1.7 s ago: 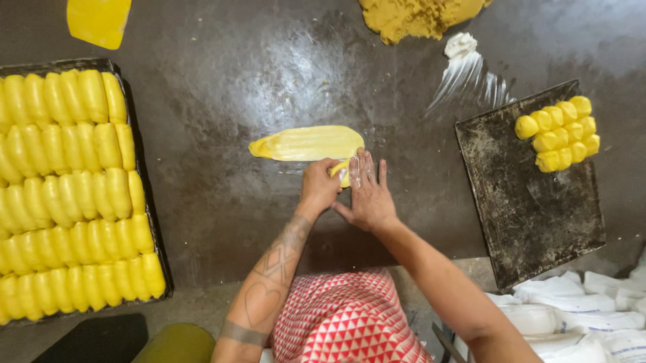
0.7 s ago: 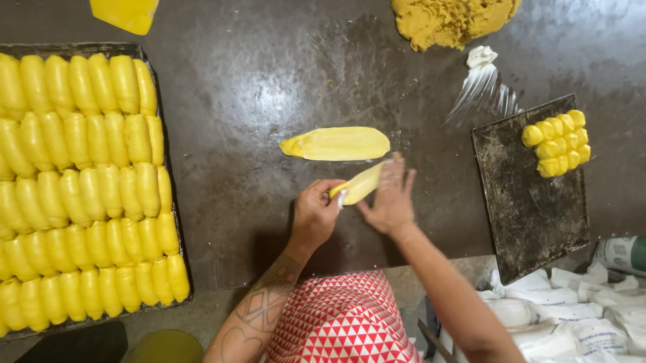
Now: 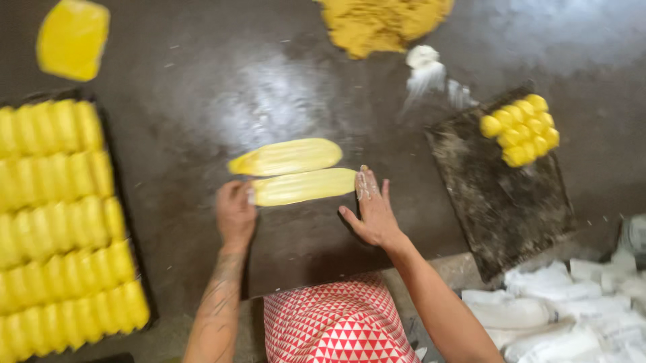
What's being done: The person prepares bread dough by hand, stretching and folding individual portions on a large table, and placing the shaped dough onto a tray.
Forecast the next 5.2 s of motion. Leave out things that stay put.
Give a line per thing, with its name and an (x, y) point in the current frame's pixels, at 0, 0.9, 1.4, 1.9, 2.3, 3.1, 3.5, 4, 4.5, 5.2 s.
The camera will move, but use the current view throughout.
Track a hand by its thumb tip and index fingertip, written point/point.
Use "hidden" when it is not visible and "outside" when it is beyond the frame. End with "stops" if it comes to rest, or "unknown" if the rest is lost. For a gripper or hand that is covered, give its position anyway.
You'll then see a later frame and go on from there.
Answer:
yellow dough portion: (304, 187) (292, 180) stops
yellow dough portion: (491, 125) (507, 134) (327, 227) (320, 217) (331, 207) (302, 215) (292, 215) (292, 213) stops
left hand: (247, 194)/(248, 182) (505, 133)/(508, 127) (331, 228)/(320, 219) (318, 218)/(312, 210) (328, 211)/(325, 201) (273, 226)/(272, 219) (241, 227)/(239, 217) (235, 229)/(237, 213) (408, 189)/(423, 174) (508, 174)/(508, 174)
right hand: (341, 210)/(364, 172) (453, 191)/(476, 175) (408, 106)/(439, 80) (371, 174)/(386, 140) (319, 239)/(338, 195) (285, 252)/(306, 203) (239, 269)/(253, 216) (334, 236)/(355, 198) (444, 209)/(473, 194) (420, 204)/(443, 186)

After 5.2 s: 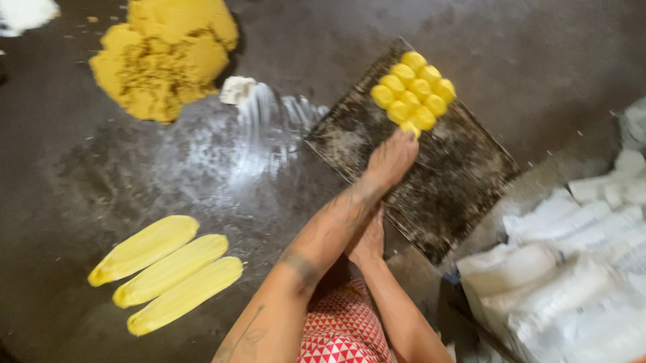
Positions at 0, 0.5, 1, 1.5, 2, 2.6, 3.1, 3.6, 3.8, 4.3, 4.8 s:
yellow dough portion: (410, 129) (408, 122) (384, 216) (220, 350) (246, 293) (253, 298) (235, 314) (224, 318) (225, 317) (228, 303) (228, 303)
yellow dough portion: (399, 112) (399, 112) (399, 112) (399, 112) (399, 112) (399, 112) (399, 112) (399, 112) (399, 112) (399, 112) (411, 77)
left hand: (406, 153)/(408, 151) (399, 167)/(402, 157) (387, 230)/(379, 206) (210, 361)/(206, 349) (243, 297)/(235, 286) (231, 321)/(220, 307) (200, 346)/(194, 339) (191, 348)/(185, 342) (185, 352)/(167, 346) outside/(146, 352) (204, 298)/(200, 285)
right hand: (331, 224)/(348, 194) (331, 223)/(354, 191) (338, 216)/(359, 189) (241, 127)/(259, 83) (273, 241)/(273, 197) (236, 342)/(237, 294) outside/(208, 314) outside/(203, 317) outside/(214, 314) (368, 161)/(376, 130) (407, 76)/(415, 70)

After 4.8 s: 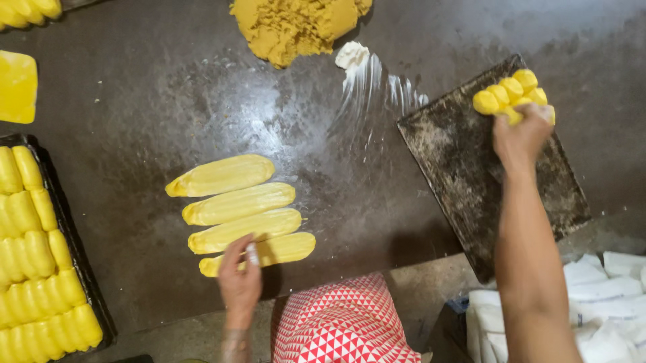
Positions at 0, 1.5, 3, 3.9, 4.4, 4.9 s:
yellow dough portion: (510, 114) (300, 276) (288, 290) (280, 283) (273, 289) (273, 289)
left hand: (251, 248)/(250, 234) (306, 275)/(305, 269) (260, 310)/(258, 299) (220, 302)/(218, 290) (174, 248)/(158, 239) (175, 250)/(157, 240)
right hand: (505, 112)/(516, 109) (316, 318)/(312, 274) (290, 314)/(311, 266) (326, 281)/(333, 255) (301, 129)/(293, 111) (294, 82)/(287, 72)

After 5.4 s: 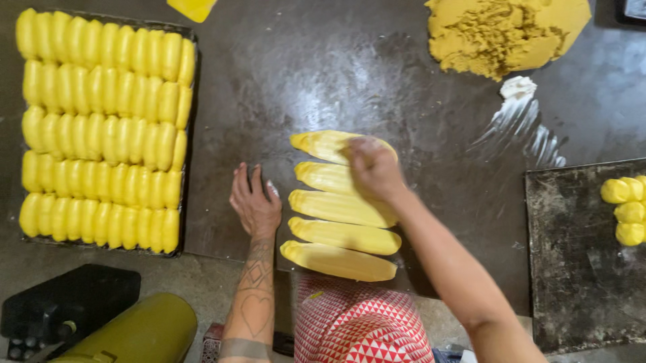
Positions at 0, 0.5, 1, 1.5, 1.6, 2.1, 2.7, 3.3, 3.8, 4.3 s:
pinch of ochre filling: (350, 149) (306, 139) stops
pinch of ochre filling: hidden hidden hidden (398, 127) (350, 171) (297, 170) stops
pinch of ochre filling: hidden hidden hidden hidden hidden hidden hidden (382, 144) (288, 198) (288, 198)
left hand: (268, 183)/(256, 166) (265, 182)/(252, 166) (264, 182)/(252, 165) (266, 184)/(252, 168) (264, 185)/(251, 167) (261, 185)/(248, 168) (255, 181)/(243, 164) (256, 183)/(243, 165) (248, 180)/(235, 163) (252, 178)/(240, 160)
right hand: (356, 153)/(350, 147) (365, 150)/(363, 146) (452, 77)/(458, 51) (404, 130)/(399, 126) (351, 183)/(345, 166) (323, 198)/(323, 184) (436, 64)/(444, 44) (388, 154)/(384, 148) (304, 232)/(301, 209) (447, 83)/(462, 57)

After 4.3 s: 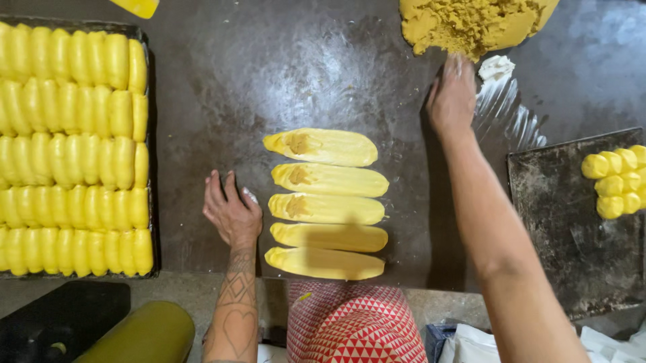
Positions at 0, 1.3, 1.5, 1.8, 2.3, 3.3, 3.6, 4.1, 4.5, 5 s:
left hand: (245, 190)/(230, 173) (232, 192)/(217, 177) (234, 192)/(219, 175) (233, 191)/(218, 174) (233, 190)/(218, 172) (228, 190)/(209, 173) (222, 189)/(206, 173) stops
right hand: (441, 78)/(456, 51) (307, 275)/(300, 254) (348, 225)/(340, 210) (423, 82)/(430, 59) (438, 50)/(432, 48) (319, 283)/(309, 266) (334, 257)/(325, 246) (398, 59)/(396, 48) (360, 129)/(355, 125) (303, 264)/(285, 248)

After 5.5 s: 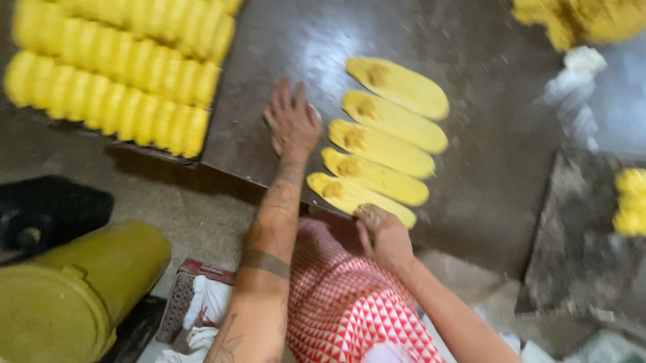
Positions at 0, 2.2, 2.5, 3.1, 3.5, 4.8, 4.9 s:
yellow dough portion: (360, 200) hidden (369, 199) (371, 208) (388, 226) (5, 1) outside
right hand: (360, 228)/(358, 213) (500, 280)/(504, 265) (500, 284)/(503, 269) (496, 285)/(498, 271) (480, 276)/(480, 262) (422, 178)/(427, 161) (423, 177)/(428, 161)

